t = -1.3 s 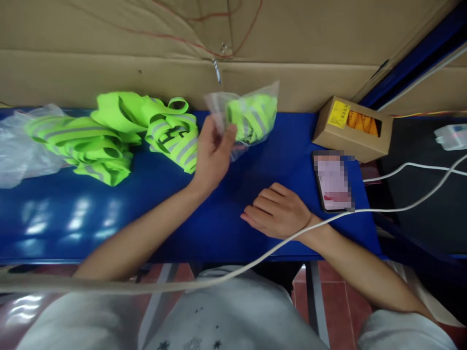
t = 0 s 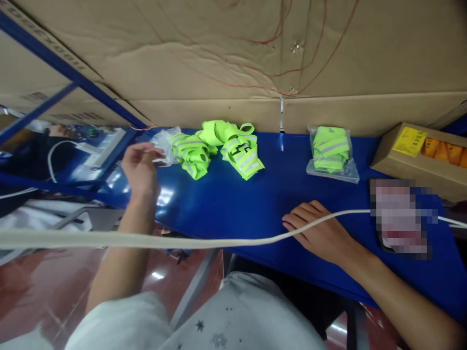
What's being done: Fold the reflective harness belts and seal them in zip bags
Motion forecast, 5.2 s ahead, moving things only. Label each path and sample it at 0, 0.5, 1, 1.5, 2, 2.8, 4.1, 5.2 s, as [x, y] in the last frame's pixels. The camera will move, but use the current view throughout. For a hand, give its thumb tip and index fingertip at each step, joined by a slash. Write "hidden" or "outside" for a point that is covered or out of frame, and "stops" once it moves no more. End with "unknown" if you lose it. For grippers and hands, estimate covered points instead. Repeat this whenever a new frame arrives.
empty clear zip bag: hidden hidden [174, 134] [166, 168] [166, 184] stops
neon reflective harness belt: [242, 153] [242, 153] [242, 153] [242, 153] [248, 150] [274, 184] [271, 191] [264, 184]
left hand: [159, 151]/[158, 145] [154, 156]/[153, 159] [165, 139]/[165, 136] [176, 176]/[175, 171] [249, 169]/[258, 153] [275, 164]/[265, 177] [257, 160]/[276, 170] unknown
right hand: [286, 222]/[286, 225] [290, 215]/[291, 220] [290, 216]/[291, 219] [290, 216]/[291, 219] [290, 214]/[291, 216] [296, 201]/[324, 165] [279, 222]/[283, 210] [290, 208]/[290, 199]

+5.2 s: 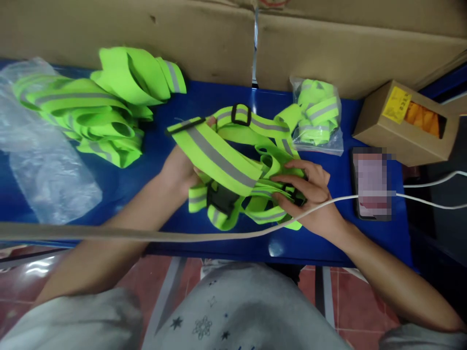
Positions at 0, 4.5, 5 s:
right hand: [274, 193]/[273, 182] [150, 235]/[130, 182] [224, 138]/[224, 117]

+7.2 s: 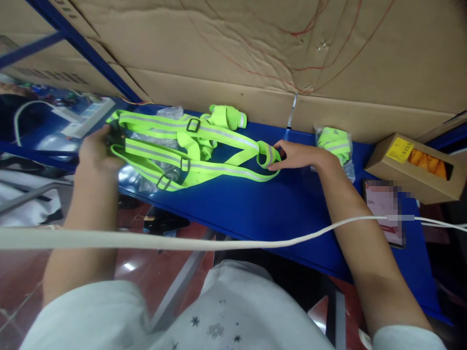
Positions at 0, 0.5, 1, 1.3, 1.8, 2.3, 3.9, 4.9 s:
neon reflective harness belt: [191, 148] [198, 150] [196, 151] [190, 147] [179, 143] [183, 146] [196, 142] [222, 167]
left hand: [109, 123]/[116, 124] [119, 131]/[123, 130] [118, 130]/[125, 128] [97, 125]/[106, 122] [55, 99]/[79, 97] unknown
right hand: [270, 172]/[271, 154] [285, 140]/[276, 136] [262, 155]/[271, 159] [280, 163]/[290, 163] [288, 164]/[283, 162] [271, 153]/[270, 147] [300, 137]/[308, 139] [258, 147]/[255, 141]

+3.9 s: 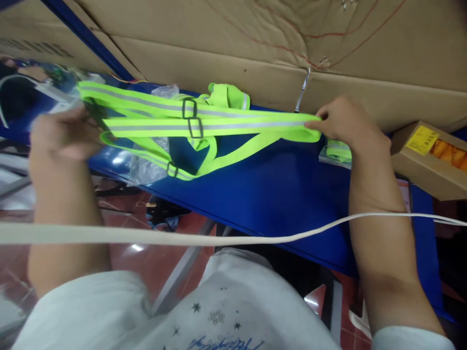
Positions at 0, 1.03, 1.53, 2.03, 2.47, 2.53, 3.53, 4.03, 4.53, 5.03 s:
neon reflective harness belt: [193, 126] [222, 156] [233, 169] [244, 165] [244, 166] [246, 169] [260, 167] stops
left hand: [87, 104]/[100, 102] [134, 154]/[144, 153] unknown
right hand: [309, 124]/[318, 126] [262, 135]/[259, 128] [258, 126]/[251, 121] [253, 140]/[251, 130] [253, 209]/[244, 188] [254, 228]/[243, 203] [275, 213]/[264, 206] [257, 253]/[257, 222] [256, 256]/[258, 222] [273, 248]/[256, 235]

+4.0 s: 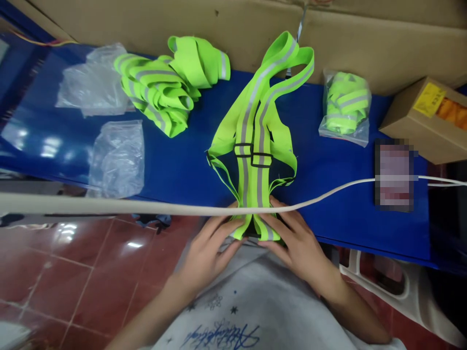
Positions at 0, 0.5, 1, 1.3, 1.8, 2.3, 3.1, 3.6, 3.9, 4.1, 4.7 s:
neon reflective harness belt: [253, 151] [258, 149] [256, 151] [249, 156] [252, 160] [257, 158] [254, 156] [254, 157] [257, 160] [259, 161] [255, 160]
left hand: [239, 238]/[243, 223] [247, 239]/[247, 218] [242, 235]/[249, 232] [247, 225]/[252, 219] [245, 234]/[249, 232] [249, 229]/[255, 232] [254, 229]/[260, 231] [255, 237]/[260, 232] [257, 238]/[257, 230] [259, 235]/[254, 221] [257, 236]/[265, 224]
right hand: [261, 244]/[257, 212] [260, 247]/[259, 212] [277, 236]/[259, 227] [280, 228]/[265, 209] [303, 198]/[290, 179] [285, 109]/[274, 89] [273, 184]/[278, 159] [279, 188]/[277, 154] [284, 245]/[280, 218] [277, 242]/[272, 219] [281, 225]/[268, 209]

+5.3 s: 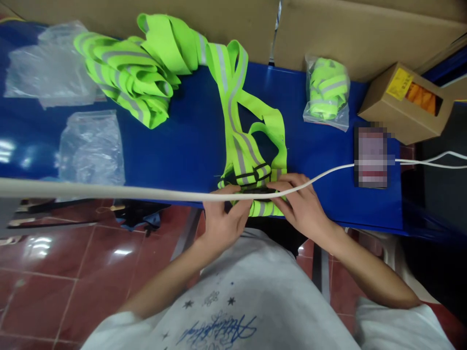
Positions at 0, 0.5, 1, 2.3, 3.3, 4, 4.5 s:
neon reflective harness belt: [252, 156] [251, 162] [253, 155] [261, 165] [255, 163] [263, 167] [269, 173]
left hand: [245, 202]/[253, 194] [248, 216]/[248, 202] [251, 183]/[249, 174] [238, 211]/[258, 196] [254, 208]/[259, 193] [265, 209]/[259, 175] [271, 200]/[257, 185]
right hand: [271, 195]/[265, 187] [271, 220]/[264, 211] [266, 179]/[262, 175] [289, 100]/[274, 100] [275, 226]/[268, 201] [278, 182]/[272, 166] [268, 201]/[269, 187]

